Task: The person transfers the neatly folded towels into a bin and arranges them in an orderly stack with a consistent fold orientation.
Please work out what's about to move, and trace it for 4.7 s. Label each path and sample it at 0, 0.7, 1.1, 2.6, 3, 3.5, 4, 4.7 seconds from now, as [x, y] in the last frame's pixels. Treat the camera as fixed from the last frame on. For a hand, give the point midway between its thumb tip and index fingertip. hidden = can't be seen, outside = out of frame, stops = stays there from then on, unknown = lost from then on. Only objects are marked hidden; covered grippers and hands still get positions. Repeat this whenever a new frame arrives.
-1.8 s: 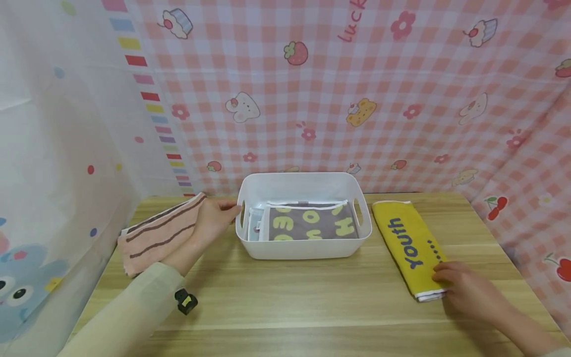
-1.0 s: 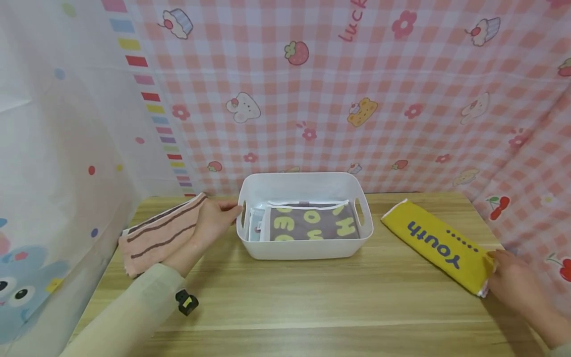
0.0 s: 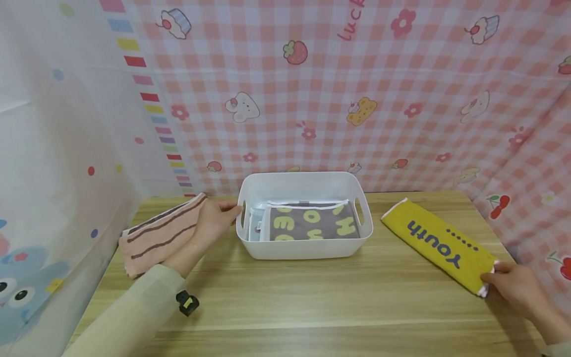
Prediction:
yellow towel with Youth lettering: [439, 250] [439, 256] [441, 263] [419, 275] [409, 283] [392, 288] [374, 289] [350, 290]
left hand: [242, 205] [242, 204] [242, 204] [242, 204] [242, 204] [236, 203] [233, 222] [258, 258]

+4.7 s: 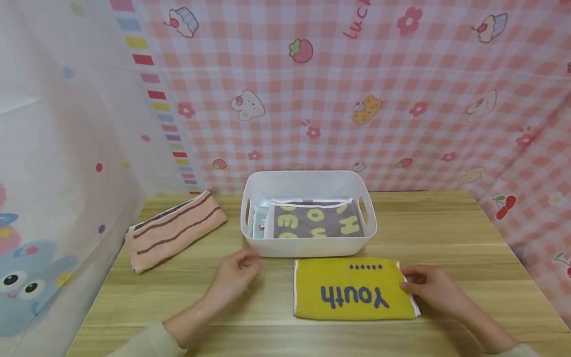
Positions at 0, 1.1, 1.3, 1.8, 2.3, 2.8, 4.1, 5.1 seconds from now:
yellow towel with Youth lettering: [353, 289] [325, 289] [325, 289] [323, 289] [325, 289] [324, 287] [320, 238] [309, 200]
left hand: [262, 256] [276, 272] [276, 274] [279, 277] [277, 275] [271, 274] [260, 228] [259, 194]
right hand: [393, 275] [369, 275] [366, 274] [359, 275] [359, 278] [368, 279] [372, 228] [354, 192]

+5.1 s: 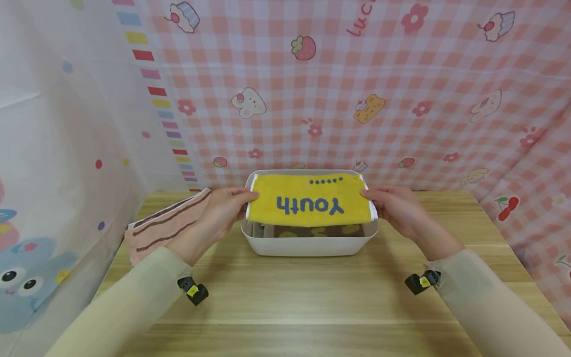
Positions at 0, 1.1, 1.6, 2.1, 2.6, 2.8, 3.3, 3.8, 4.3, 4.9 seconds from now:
yellow towel with Youth lettering: [310, 199] [309, 195] [301, 217] stops
left hand: [259, 193] [261, 188] [254, 188] [252, 187] [236, 186] [229, 187] [217, 196] [210, 208] [205, 224] [203, 231]

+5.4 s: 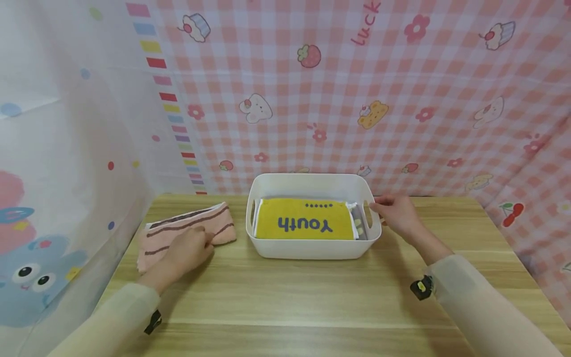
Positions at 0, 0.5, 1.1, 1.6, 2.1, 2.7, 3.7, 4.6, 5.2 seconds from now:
pink towel with brown wavy stripes: [186, 235] [189, 243] [192, 252] [195, 262] [198, 273] [200, 273] [207, 279] [232, 290] [252, 293]
left hand: [209, 243] [210, 256] [215, 267] [216, 278] [218, 286] [182, 244] [176, 264] [197, 272] [215, 275]
right hand: [366, 202] [365, 202] [365, 203] [365, 203] [365, 203] [365, 202] [365, 202] [368, 201] [378, 212]

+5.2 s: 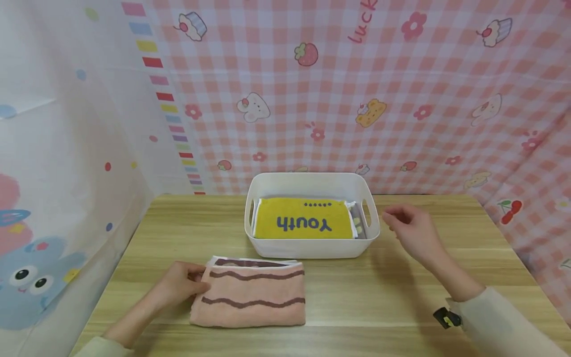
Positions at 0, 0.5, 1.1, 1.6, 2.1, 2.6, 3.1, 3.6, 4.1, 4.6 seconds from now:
pink towel with brown wavy stripes: [252, 293] [269, 295] [289, 298] [300, 299] [309, 299] [313, 300] [315, 304] [317, 306] [317, 303] [318, 293]
left hand: [213, 275] [228, 277] [244, 280] [251, 279] [261, 279] [268, 283] [275, 288] [278, 291] [271, 287] [268, 278]
right hand: [377, 211] [370, 250] [348, 264] [346, 270] [344, 276] [341, 278] [341, 276] [342, 281] [347, 280] [354, 272]

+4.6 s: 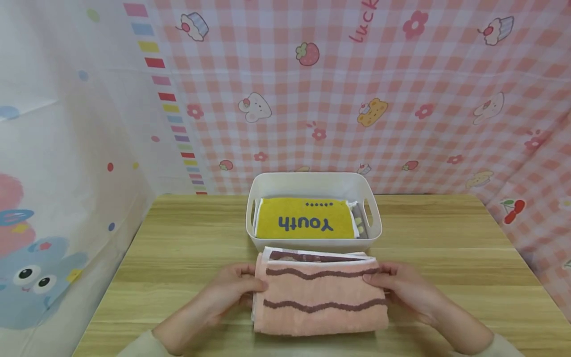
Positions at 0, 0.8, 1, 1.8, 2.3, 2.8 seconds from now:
pink towel with brown wavy stripes: [319, 293] [320, 266] [320, 258] [319, 220] [318, 205] hidden
left hand: [269, 277] [267, 252] [266, 242] [269, 206] [271, 191] unknown
right hand: [355, 271] [359, 244] [359, 236] [356, 201] [352, 190] unknown

